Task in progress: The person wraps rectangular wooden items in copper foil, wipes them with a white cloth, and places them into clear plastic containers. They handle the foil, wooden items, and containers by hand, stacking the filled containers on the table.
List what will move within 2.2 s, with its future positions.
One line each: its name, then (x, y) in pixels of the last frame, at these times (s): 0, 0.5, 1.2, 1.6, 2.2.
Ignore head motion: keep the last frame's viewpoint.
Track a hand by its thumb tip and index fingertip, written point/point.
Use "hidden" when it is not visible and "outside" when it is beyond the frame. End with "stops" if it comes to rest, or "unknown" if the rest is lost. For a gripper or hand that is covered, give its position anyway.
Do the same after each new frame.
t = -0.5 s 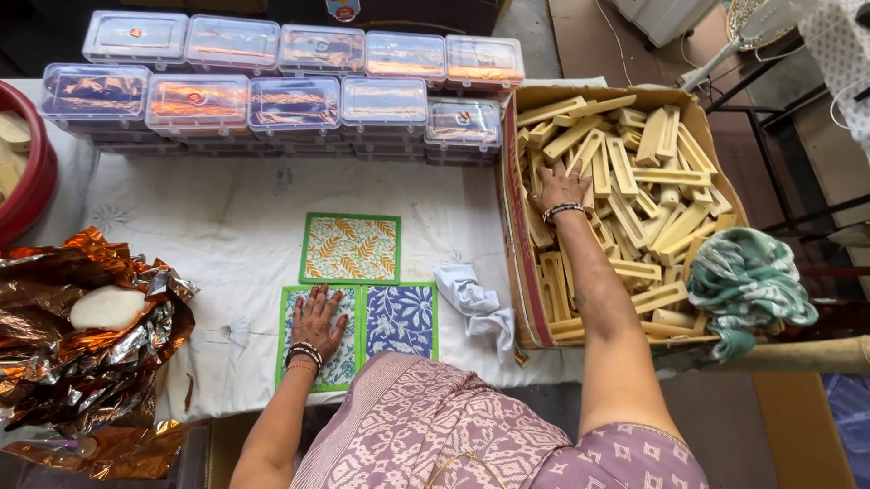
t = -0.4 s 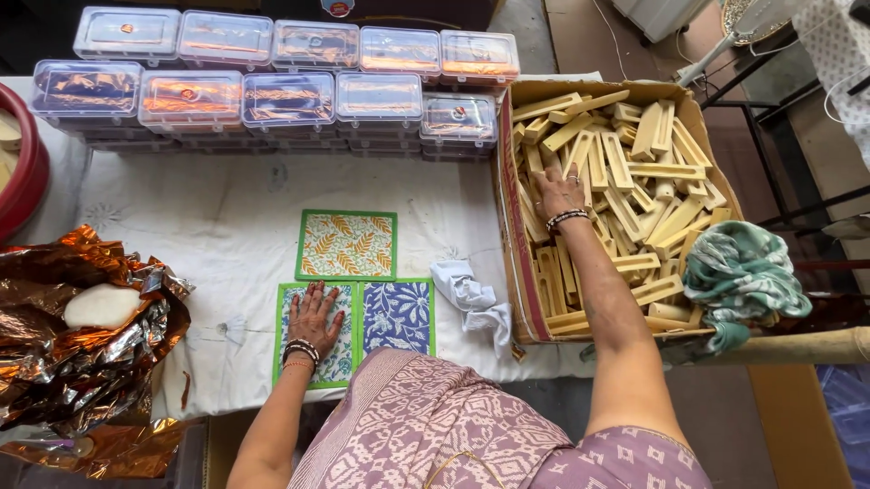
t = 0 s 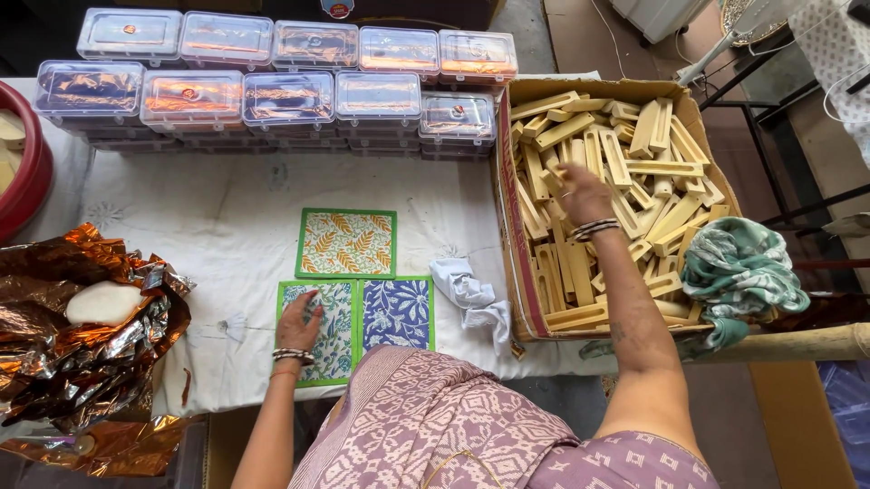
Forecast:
rectangular wooden piece: (557, 183) (470, 240) (356, 276) (361, 280) (322, 294)
rectangular wooden piece: hidden hidden hidden (518, 200) (375, 282)
left hand: (324, 307)/(318, 289) (377, 298)/(369, 271) (360, 289)/(364, 298) (357, 286)/(366, 297) (322, 303)/(327, 303)
right hand: (561, 184)/(558, 166) (494, 225)/(489, 210) (560, 229)/(579, 196) (503, 202)/(498, 193) (454, 329)/(464, 287)

